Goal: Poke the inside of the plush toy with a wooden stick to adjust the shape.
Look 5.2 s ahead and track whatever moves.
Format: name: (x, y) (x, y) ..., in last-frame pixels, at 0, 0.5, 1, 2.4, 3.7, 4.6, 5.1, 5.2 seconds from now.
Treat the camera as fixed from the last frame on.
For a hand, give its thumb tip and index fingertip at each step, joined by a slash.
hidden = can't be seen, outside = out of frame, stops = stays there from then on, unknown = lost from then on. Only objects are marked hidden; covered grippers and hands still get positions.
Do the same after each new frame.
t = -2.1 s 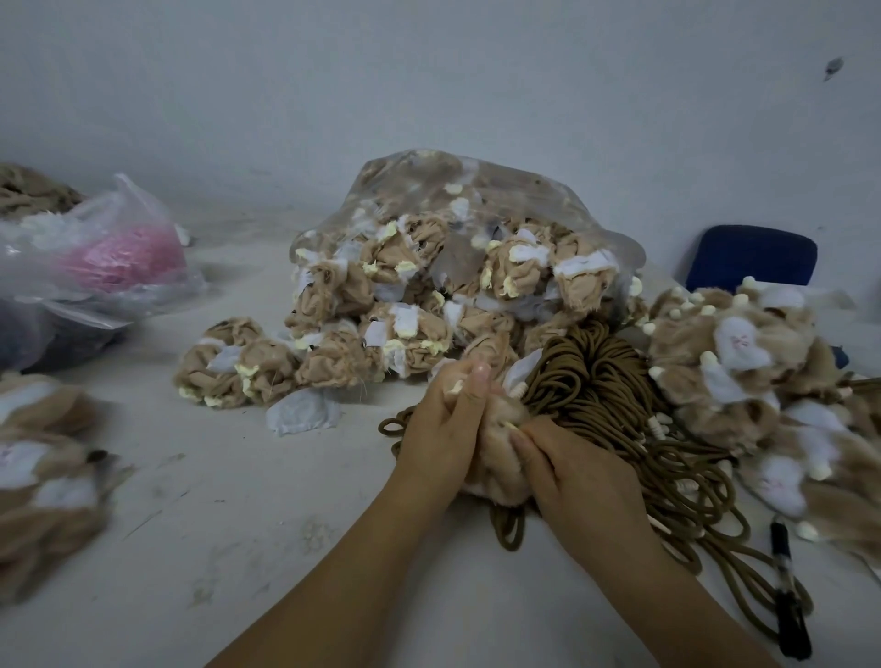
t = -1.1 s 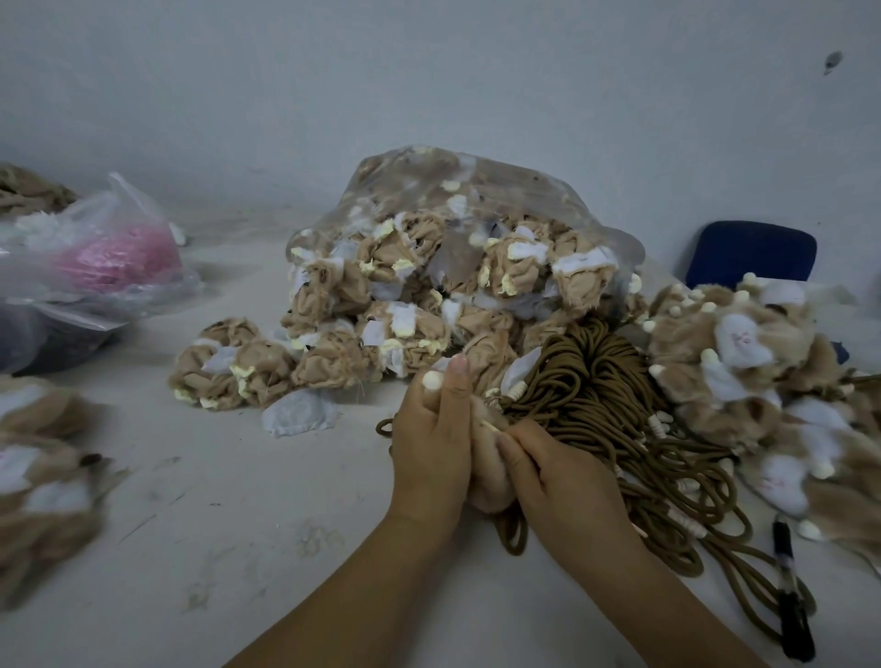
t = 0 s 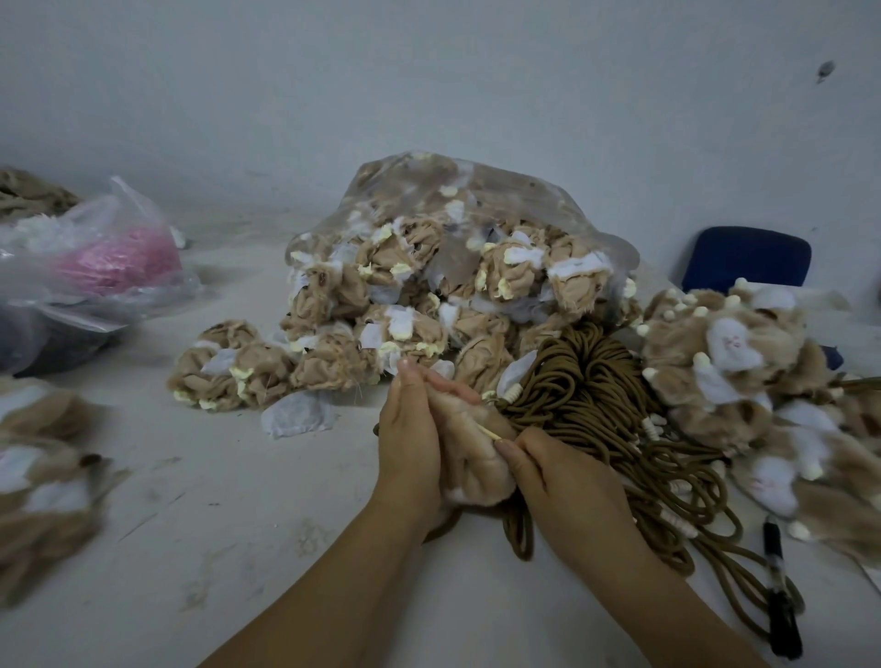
tan plush toy skin: (468, 448) (473, 446) (468, 439) (484, 438) (496, 417) (512, 423) (499, 429) (505, 432)
thin wooden stick: (490, 434) (496, 434) hidden (515, 414) stops
left hand: (406, 356)/(454, 387) (425, 360)/(470, 385) (404, 362)/(469, 375) (453, 366)/(490, 381) (471, 389)/(486, 373) (502, 416)/(548, 400) (486, 375)/(484, 366) (509, 386)/(506, 405)
right hand: (503, 447)/(515, 472) (506, 442)/(511, 463) (502, 441)/(510, 466) (538, 426)/(547, 461) (542, 433)/(585, 473) (542, 426)/(549, 472) (538, 422)/(558, 469) (537, 425)/(558, 470)

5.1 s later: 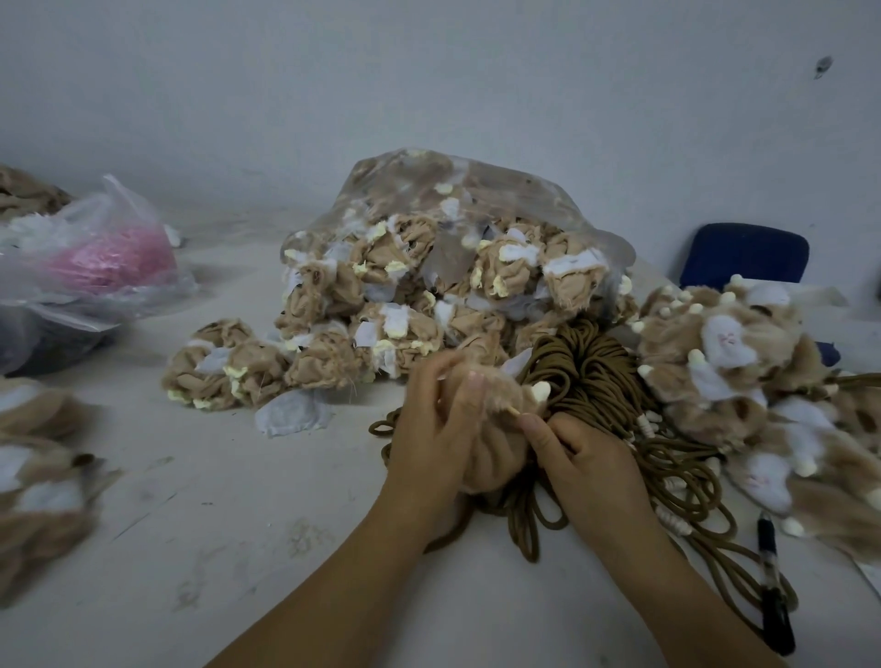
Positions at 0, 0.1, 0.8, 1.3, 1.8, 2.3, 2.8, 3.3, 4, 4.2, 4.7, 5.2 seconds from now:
tan plush toy skin: (493, 427) (499, 430) (493, 426) (505, 439) (499, 444) (480, 430) (508, 427) (493, 444) (499, 460) (495, 461) (481, 440) (499, 463)
thin wooden stick: (516, 412) (514, 412) (514, 414) (513, 414) (513, 415) (512, 415) hidden hidden hidden hidden (497, 423) (499, 426)
left hand: (479, 373)/(478, 364) (502, 383)/(500, 402) (472, 375)/(477, 392) (491, 387)/(497, 401) (480, 371)/(488, 402) (437, 367)/(458, 369) (484, 380)/(492, 388) (469, 370)/(490, 399) (477, 371)/(522, 403) (474, 368)/(488, 427) (424, 361)/(478, 383) (486, 381)/(503, 406)
right hand: (532, 419)/(552, 466) (531, 422)/(552, 467) (531, 425)/(557, 468) (529, 427)/(543, 468) (528, 424)/(543, 464) (529, 425)/(543, 464) (536, 420)/(532, 453) (521, 430)/(530, 461) (515, 433)/(515, 474) (512, 433)/(525, 475) (514, 434)/(529, 476) (516, 429)/(520, 471)

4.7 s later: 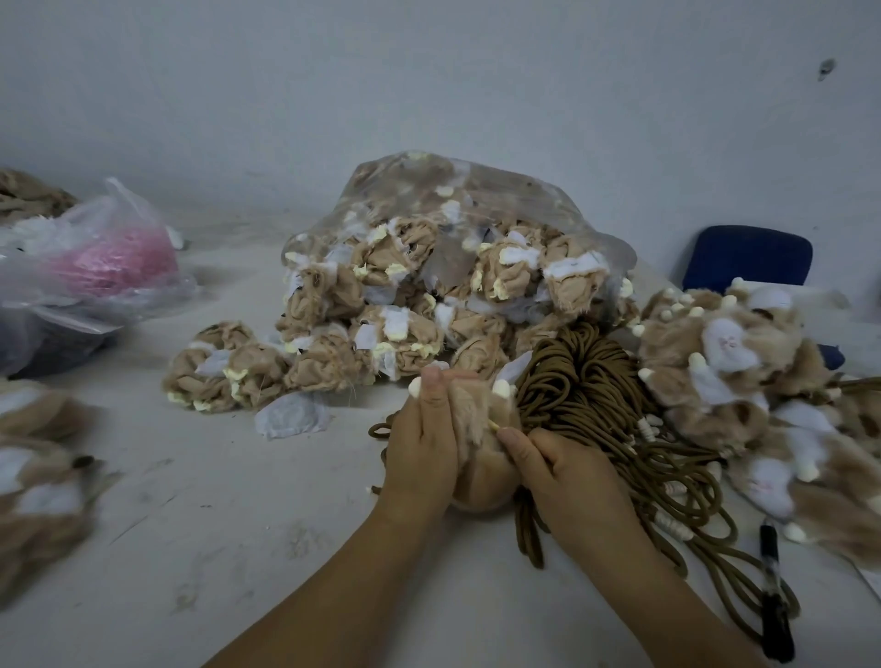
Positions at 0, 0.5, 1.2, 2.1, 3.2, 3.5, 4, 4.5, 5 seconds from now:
tan plush toy skin: (479, 443) (497, 467) (462, 381) (489, 387) (498, 413) (496, 415) (481, 396) (470, 379) (468, 378)
thin wooden stick: (496, 427) (498, 430) (500, 433) hidden hidden (542, 443) (531, 427) (512, 423) (515, 418)
left hand: (422, 365)/(477, 386) (484, 385)/(502, 410) (444, 370)/(472, 371) (456, 375)/(486, 381) (465, 372)/(477, 353) (489, 386)/(488, 382) (436, 356)/(465, 359) (451, 364)/(449, 346) (445, 361)/(438, 375)
right hand: (512, 438)/(527, 480) (514, 433)/(519, 475) (517, 437)/(546, 479) (546, 424)/(565, 474) (539, 432)/(544, 463) (526, 444)/(530, 467) (537, 434)/(549, 464) (525, 434)/(541, 471) (529, 432)/(546, 471)

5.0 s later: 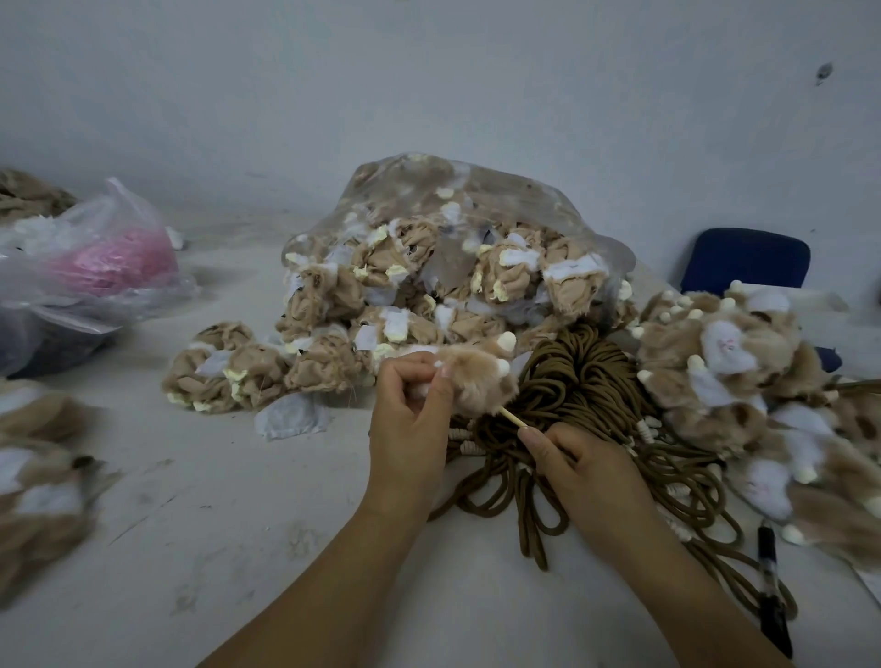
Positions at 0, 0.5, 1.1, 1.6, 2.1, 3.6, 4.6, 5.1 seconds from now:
tan plush toy skin: (468, 379) (479, 386) (465, 372) (473, 378) (480, 394) (481, 403) (498, 397) (487, 389)
left hand: (446, 362)/(439, 376) (429, 353)/(443, 372) (436, 352)/(440, 353) (437, 359)/(453, 352) (439, 362)/(463, 359) (421, 363)/(460, 366) (470, 399)/(485, 393) (451, 366)/(486, 368)

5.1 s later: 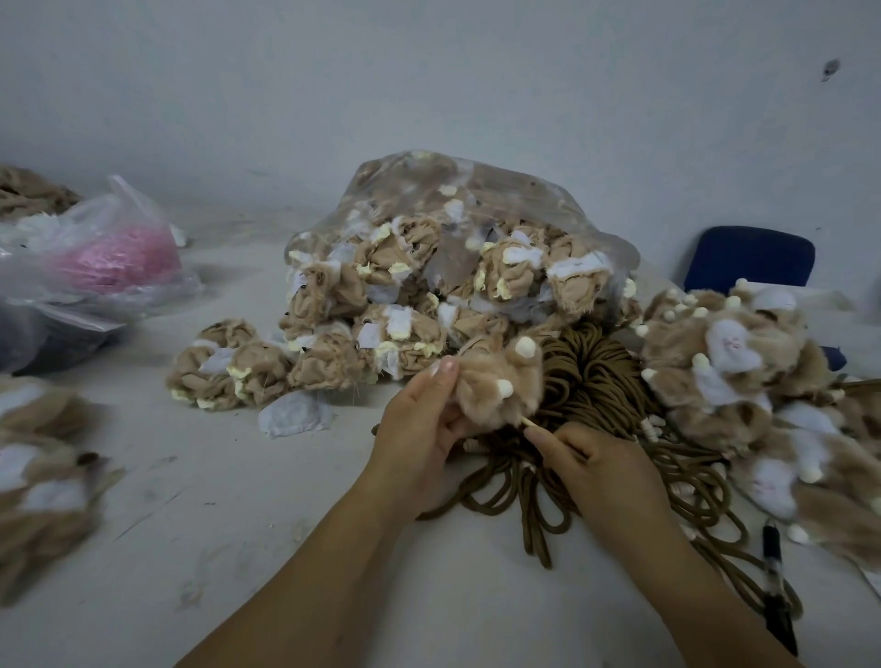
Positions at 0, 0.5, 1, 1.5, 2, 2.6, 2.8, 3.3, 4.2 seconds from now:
tan plush toy skin: (491, 387) (494, 396) (516, 401) (495, 387) (502, 394) (484, 387) (477, 378) (506, 391) (491, 404)
left hand: (454, 364)/(490, 366) (466, 372)/(483, 370) (483, 374)/(510, 378) (449, 361)/(482, 366) (468, 365)/(491, 373) (445, 362)/(472, 359) (446, 365)/(469, 356) (468, 364)/(497, 369) (440, 364)/(477, 391)
right hand: (538, 436)/(557, 472) (545, 441)/(567, 472) (532, 440)/(537, 477) (550, 432)/(546, 453) (537, 436)/(535, 471) (538, 434)/(540, 464) (536, 431)/(537, 467) (532, 429)/(538, 470) (541, 440)/(548, 463)

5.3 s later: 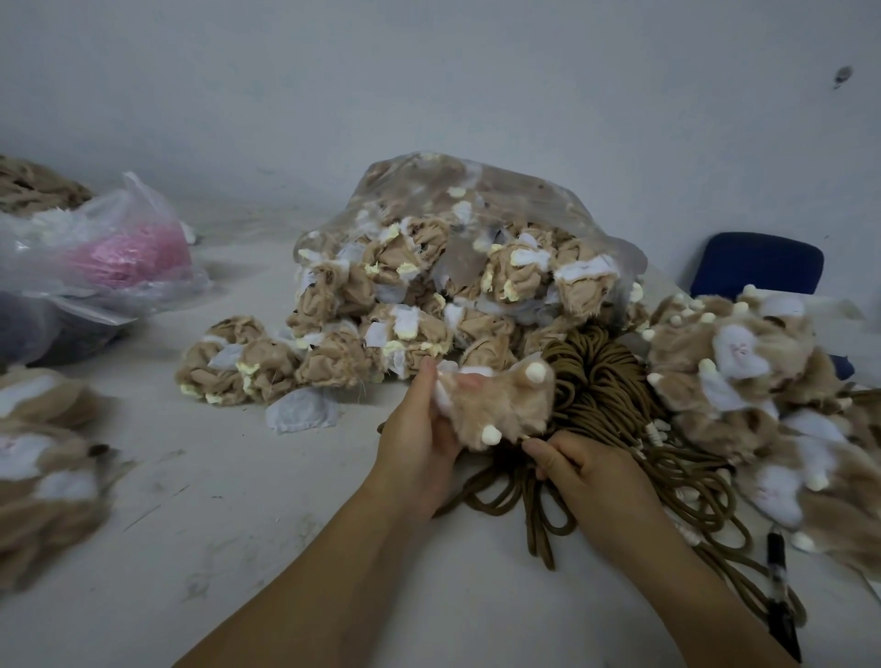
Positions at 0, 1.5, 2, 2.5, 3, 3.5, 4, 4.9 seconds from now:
tan plush toy skin: (496, 402) (502, 393) (496, 400) (508, 405) (490, 395) (506, 407) (446, 365) (508, 416)
thin wooden stick: (526, 439) hidden hidden hidden (523, 429) (519, 417) (515, 406) hidden
left hand: (428, 356)/(487, 381) (470, 372)/(493, 370) (452, 366)/(483, 375) (463, 371)/(493, 384) (453, 364)/(484, 375) (472, 371)/(505, 382) (407, 345)/(436, 350) (503, 387)/(502, 388)
right hand: (536, 446)/(542, 477) (536, 435)/(522, 456) (531, 439)/(524, 451) (540, 443)/(530, 456) (537, 439)/(528, 452) (530, 440)/(517, 446) (545, 428)/(543, 454) (569, 420)/(570, 463)

